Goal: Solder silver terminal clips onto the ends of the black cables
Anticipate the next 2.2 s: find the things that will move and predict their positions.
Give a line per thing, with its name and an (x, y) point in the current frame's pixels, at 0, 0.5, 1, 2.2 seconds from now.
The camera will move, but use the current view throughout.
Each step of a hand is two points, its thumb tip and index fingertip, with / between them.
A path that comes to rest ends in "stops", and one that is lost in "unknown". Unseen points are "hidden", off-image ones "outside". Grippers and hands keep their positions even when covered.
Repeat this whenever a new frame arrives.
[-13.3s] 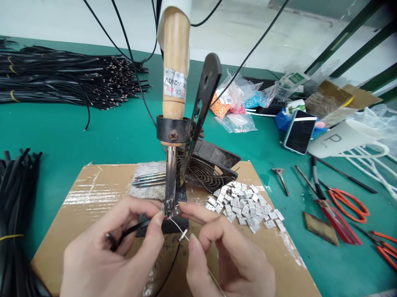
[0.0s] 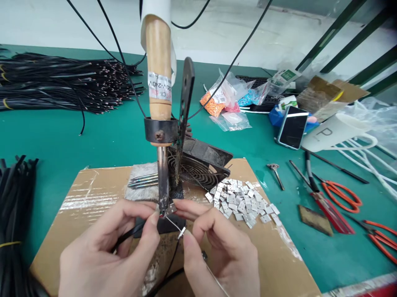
left hand: (156, 214)/(151, 216) (154, 217)/(151, 218) (153, 219)/(151, 221) (154, 221)/(157, 227)
right hand: (184, 240)/(188, 254) (182, 238)/(183, 250) (182, 238)/(185, 251) (182, 231)/(182, 248)

